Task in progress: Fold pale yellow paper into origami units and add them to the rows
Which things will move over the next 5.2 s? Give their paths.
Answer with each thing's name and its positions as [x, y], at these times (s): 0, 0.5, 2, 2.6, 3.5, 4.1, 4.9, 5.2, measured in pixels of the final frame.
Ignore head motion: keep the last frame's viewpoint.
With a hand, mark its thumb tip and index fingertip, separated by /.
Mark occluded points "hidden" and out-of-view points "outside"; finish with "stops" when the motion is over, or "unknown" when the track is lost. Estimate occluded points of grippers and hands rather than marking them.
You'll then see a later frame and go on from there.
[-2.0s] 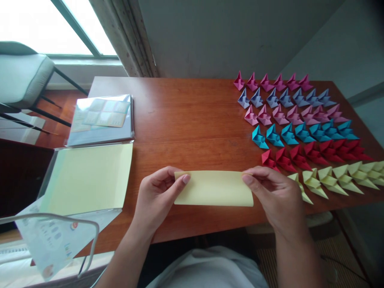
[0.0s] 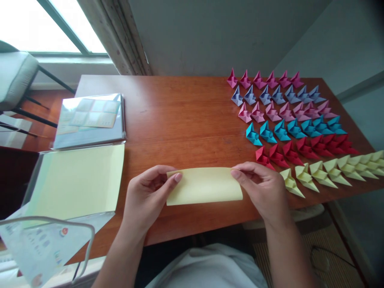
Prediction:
pale yellow origami paper: [205, 186] [196, 177] [191, 170] [193, 172] stops
left hand: [183, 176]/[177, 177] [173, 169]/[173, 173] [183, 184]/[191, 182] [203, 245]/[197, 182] [191, 233]/[183, 186] [214, 240]/[190, 191] unknown
right hand: [232, 172]/[232, 172] [217, 163]/[217, 167] [207, 177]/[196, 179] [209, 203]/[198, 179] [221, 206]/[212, 183] [217, 204]/[207, 185] [213, 205]/[204, 187] [215, 204]/[203, 187]

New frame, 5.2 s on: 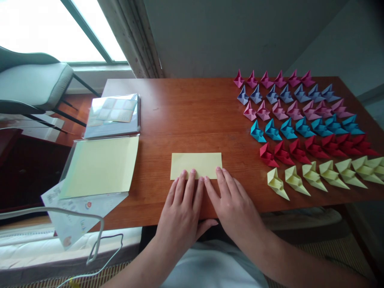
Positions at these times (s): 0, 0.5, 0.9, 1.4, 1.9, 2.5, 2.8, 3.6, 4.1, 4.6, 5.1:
pale yellow origami paper: [197, 165] [197, 165] [197, 165] [197, 165] [197, 165] [196, 164] [196, 161] [205, 166] [211, 172] [215, 191] [207, 190]
left hand: [217, 221]/[204, 179] [217, 219]/[203, 179] [218, 219]/[203, 179] [218, 222]/[203, 180] [200, 219]/[185, 177] [196, 208]/[188, 177] [199, 196]/[202, 176] [196, 177]/[201, 176] [201, 185]/[202, 189] [202, 191]/[201, 194] [200, 183]/[199, 177]
right hand: [217, 195]/[206, 178] [216, 194]/[206, 178] [216, 194]/[206, 178] [219, 193]/[210, 177] [227, 189]/[217, 176] [219, 180]/[215, 172] [219, 178]/[214, 174] [226, 179]/[220, 180] [221, 170]/[217, 173] [217, 173]/[215, 176] [212, 176]/[213, 164]

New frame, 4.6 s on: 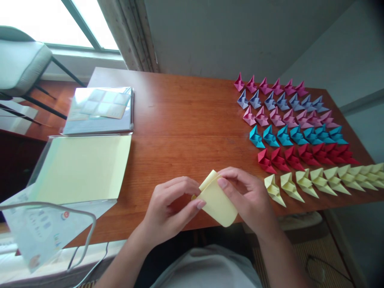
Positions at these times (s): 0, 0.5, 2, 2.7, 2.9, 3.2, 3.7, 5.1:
pale yellow origami paper: [217, 201] [208, 198] [216, 163] [217, 188] [217, 189] [217, 188] [214, 189] [215, 185]
left hand: [203, 200]/[202, 204] [201, 191]/[199, 185] [210, 174]/[213, 174] [214, 177]/[215, 183] [214, 176]/[216, 183] [214, 176]/[215, 183] [209, 175]/[210, 180] [205, 172]/[204, 179]
right hand: [219, 180]/[216, 183] [213, 183]/[214, 170] [218, 180]/[210, 174] [217, 174]/[219, 178] [217, 174]/[220, 178] [217, 173]/[219, 178] [218, 173]/[218, 173] [227, 167]/[223, 174]

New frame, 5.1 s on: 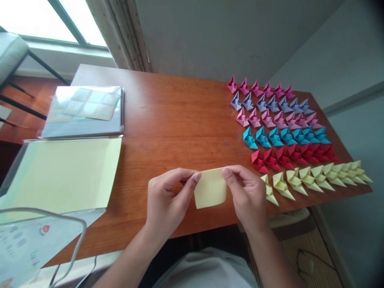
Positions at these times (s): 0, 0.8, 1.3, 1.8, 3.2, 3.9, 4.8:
pale yellow origami paper: [211, 189] [206, 185] [204, 182] [202, 179] [211, 185] [212, 184] [207, 195]
left hand: [200, 176]/[200, 183] [195, 174]/[197, 177] [192, 171]/[193, 173] [189, 169]/[190, 171] [200, 175]/[201, 183] [202, 175]/[201, 182] [203, 179]/[203, 185]
right hand: [222, 170]/[218, 177] [218, 174]/[216, 182] [217, 177]/[215, 186] [217, 178]/[221, 193] [224, 163]/[219, 168] [222, 166]/[219, 171] [211, 176]/[212, 184]

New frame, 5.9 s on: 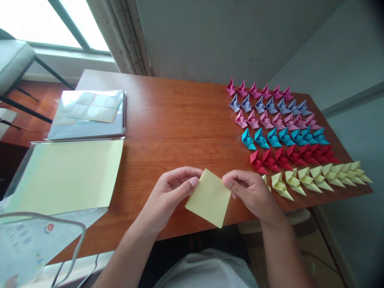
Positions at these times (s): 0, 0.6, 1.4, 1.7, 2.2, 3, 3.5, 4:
pale yellow origami paper: [209, 198] [207, 204] [199, 203] [200, 192] [199, 184] [200, 184] [199, 185] [196, 187]
left hand: [201, 179]/[206, 178] [202, 179]/[205, 179] [194, 179]/[198, 183] [194, 178]/[197, 183] [184, 180]/[188, 170] [183, 187]/[192, 173] stops
right hand: [223, 180]/[221, 191] [220, 184]/[221, 196] [191, 231]/[198, 185] [216, 196]/[208, 191] [211, 174]/[211, 178] [215, 174]/[212, 174] [215, 185]/[205, 177] [210, 197]/[199, 191]

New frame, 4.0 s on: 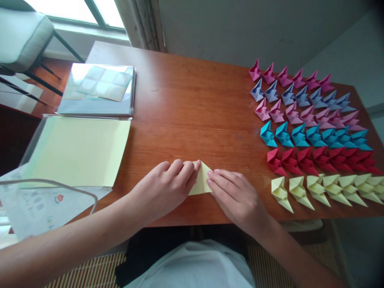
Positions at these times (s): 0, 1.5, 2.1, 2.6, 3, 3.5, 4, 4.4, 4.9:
pale yellow origami paper: [202, 179] [201, 179] [202, 179] [203, 178] [206, 179] [206, 179] [207, 179] [204, 176] [218, 161]
left hand: [186, 177]/[200, 163] [188, 178]/[200, 162] [188, 180]/[199, 167] [186, 188]/[203, 175] [184, 190]/[202, 175] [184, 190]/[201, 176] [185, 189]/[202, 175] [193, 192]/[205, 177] [212, 174]/[210, 184]
right hand: [216, 191]/[204, 184] [218, 192]/[208, 188] [218, 192]/[208, 188] [219, 193]/[208, 190] [209, 161]/[212, 165] [218, 172]/[230, 177] [223, 174]/[223, 176] [216, 182]/[217, 186] [211, 199]/[212, 179]

